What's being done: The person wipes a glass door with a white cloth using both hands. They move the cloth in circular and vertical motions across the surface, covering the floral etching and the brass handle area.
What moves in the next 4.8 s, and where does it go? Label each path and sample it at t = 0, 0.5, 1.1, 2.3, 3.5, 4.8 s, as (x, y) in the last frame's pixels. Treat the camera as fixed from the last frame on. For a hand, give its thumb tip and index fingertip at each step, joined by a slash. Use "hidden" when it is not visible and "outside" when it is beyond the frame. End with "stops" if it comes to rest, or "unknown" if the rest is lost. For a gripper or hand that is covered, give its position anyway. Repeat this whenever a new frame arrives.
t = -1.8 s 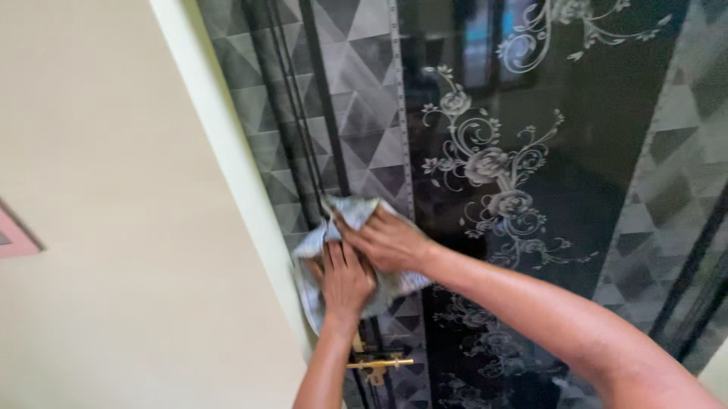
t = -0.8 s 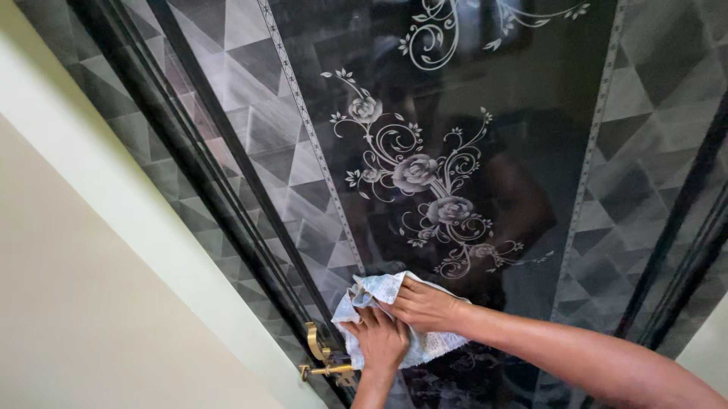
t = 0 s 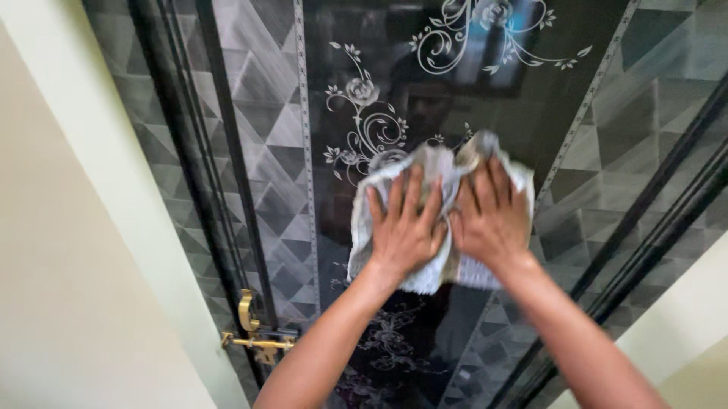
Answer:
white and blue patterned cloth: (444, 216) (408, 361) (480, 267) (587, 289) (545, 349) (297, 300)
left hand: (443, 222)/(436, 183) (406, 358)/(416, 328) (474, 281)/(486, 248) (578, 301)/(603, 273) (551, 366)/(566, 342) (282, 301)/(274, 281)
right hand: (451, 212)/(462, 178) (425, 353)/(428, 338) (496, 263)/(504, 244) (603, 287)/(626, 271) (559, 351)/(580, 334) (306, 312)/(302, 302)

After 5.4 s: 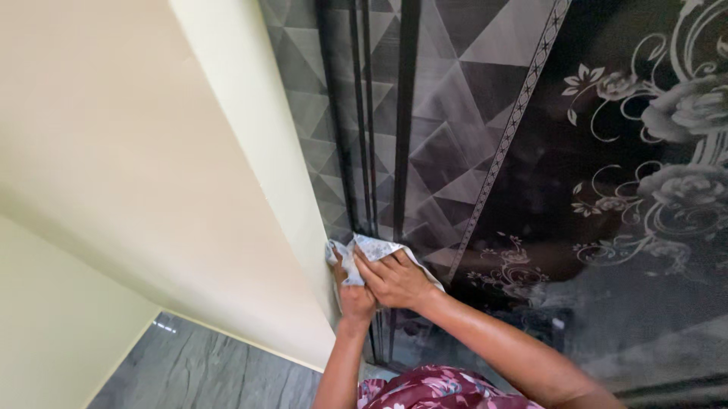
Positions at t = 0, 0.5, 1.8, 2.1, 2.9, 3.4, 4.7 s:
white and blue patterned cloth: (370, 268) (376, 284) (450, 272) (447, 286) (447, 304) (492, 292) (507, 360)
left hand: (370, 269)/(350, 250) (370, 291)/(356, 274) (444, 286)/(427, 256) (454, 302)/(443, 279) (469, 335)/(455, 297) (502, 296)/(481, 262) (498, 347)/(486, 329)
right hand: (369, 279)/(359, 255) (368, 300)/(351, 282) (470, 284)/(483, 261) (465, 295)/(467, 278) (466, 334)/(471, 308) (515, 294)/(535, 274) (541, 368)/(539, 349)

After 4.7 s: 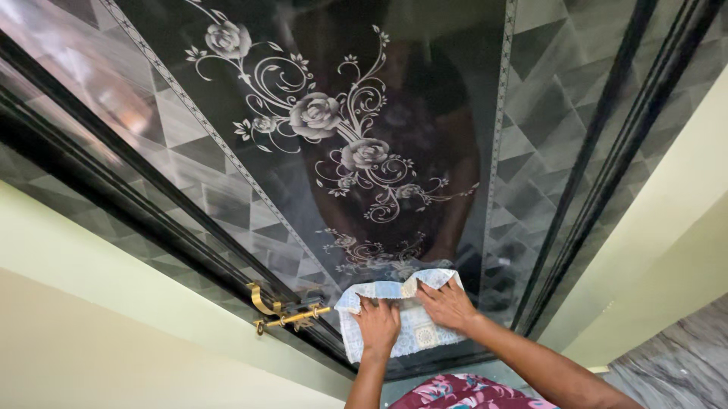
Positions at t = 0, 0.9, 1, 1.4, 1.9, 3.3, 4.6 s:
white and blue patterned cloth: (403, 312) (450, 226) (463, 227) (507, 254) (535, 302) (677, 192) (506, 287)
left hand: (394, 306)/(381, 297) (450, 221)/(430, 197) (465, 220)/(446, 194) (508, 248)/(499, 223) (526, 290)/(533, 265) (669, 196)/(697, 159) (508, 292)/(482, 269)
right hand: (427, 304)/(418, 291) (476, 217)/(482, 188) (490, 220)/(499, 190) (531, 255)/(540, 226) (562, 297)/(560, 272) (694, 191)/(718, 163) (535, 296)/(534, 260)

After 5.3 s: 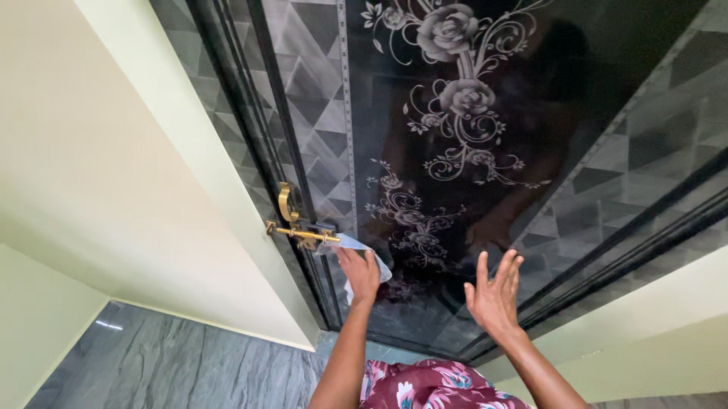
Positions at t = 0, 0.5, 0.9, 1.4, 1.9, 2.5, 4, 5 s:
white and blue patterned cloth: (362, 261) (358, 263) (398, 248) (415, 240) (426, 235) (413, 199) (343, 188) (332, 185)
left hand: (369, 252)/(341, 244) (371, 270)/(353, 252) (401, 270)/(397, 240) (417, 259)/(418, 230) (417, 242)/(404, 220) (401, 202)/(377, 173) (313, 213)/(308, 192) (321, 189)/(306, 171)
right hand: (466, 284)/(485, 253) (448, 293)/(458, 266) (411, 307)/(411, 279) (431, 279)/(456, 248) (439, 259)/(464, 230) (430, 210)/(449, 181) (346, 191)/(351, 173) (341, 189)/(348, 167)

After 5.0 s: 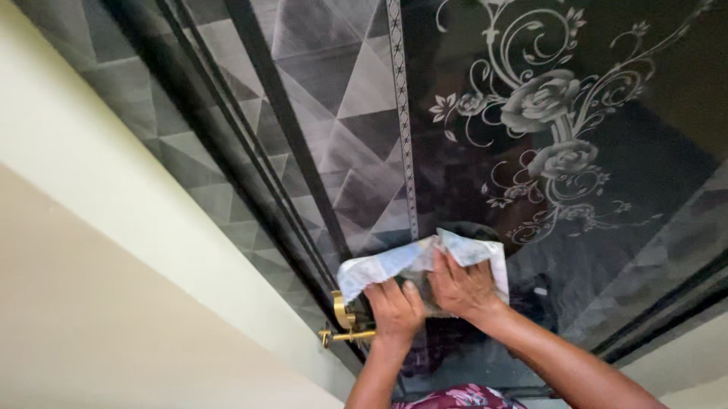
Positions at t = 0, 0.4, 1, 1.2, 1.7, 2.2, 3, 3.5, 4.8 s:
white and blue patterned cloth: (421, 273) (355, 297) (360, 317) (358, 323) (376, 318) (452, 300) (559, 288) (600, 286) outside
left hand: (408, 280)/(385, 263) (344, 312)/(309, 297) (352, 317)/(327, 307) (358, 326)/(336, 314) (389, 333)/(361, 319) (459, 325)/(441, 294) (576, 311)/(565, 284) (633, 282)/(634, 266) outside
right hand: (430, 273)/(438, 248) (373, 292)/(364, 264) (364, 323)/(348, 304) (372, 334)/(356, 314) (400, 339)/(388, 311) (475, 320)/(481, 284) (583, 299)/(613, 266) (648, 340)/(666, 310) outside

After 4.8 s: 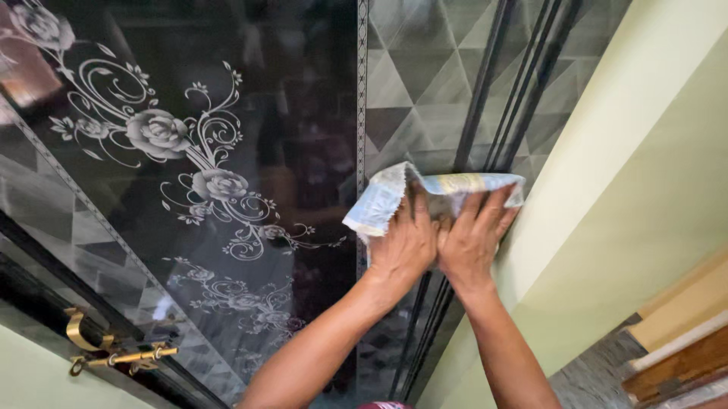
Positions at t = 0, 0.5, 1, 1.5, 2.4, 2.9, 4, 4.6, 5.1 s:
white and blue patterned cloth: (430, 210) (448, 237) (419, 274) (404, 311) (325, 301) (239, 274) (152, 309) (217, 314) (319, 305)
left hand: (438, 221)/(414, 182) (453, 244)/(452, 215) (432, 281)/(433, 261) (409, 313)/(413, 293) (327, 303)/(314, 273) (241, 273)/(203, 244) (184, 299)/(164, 284) (238, 311)/(200, 301) (331, 314)/(316, 285)
right hand: (441, 216)/(485, 184) (459, 241)/(480, 226) (435, 279)/(446, 266) (414, 309)/(419, 293) (345, 310)/(356, 278) (254, 273)/(272, 242) (170, 309)/(151, 288) (236, 315)/(232, 291) (338, 315)/(353, 289)

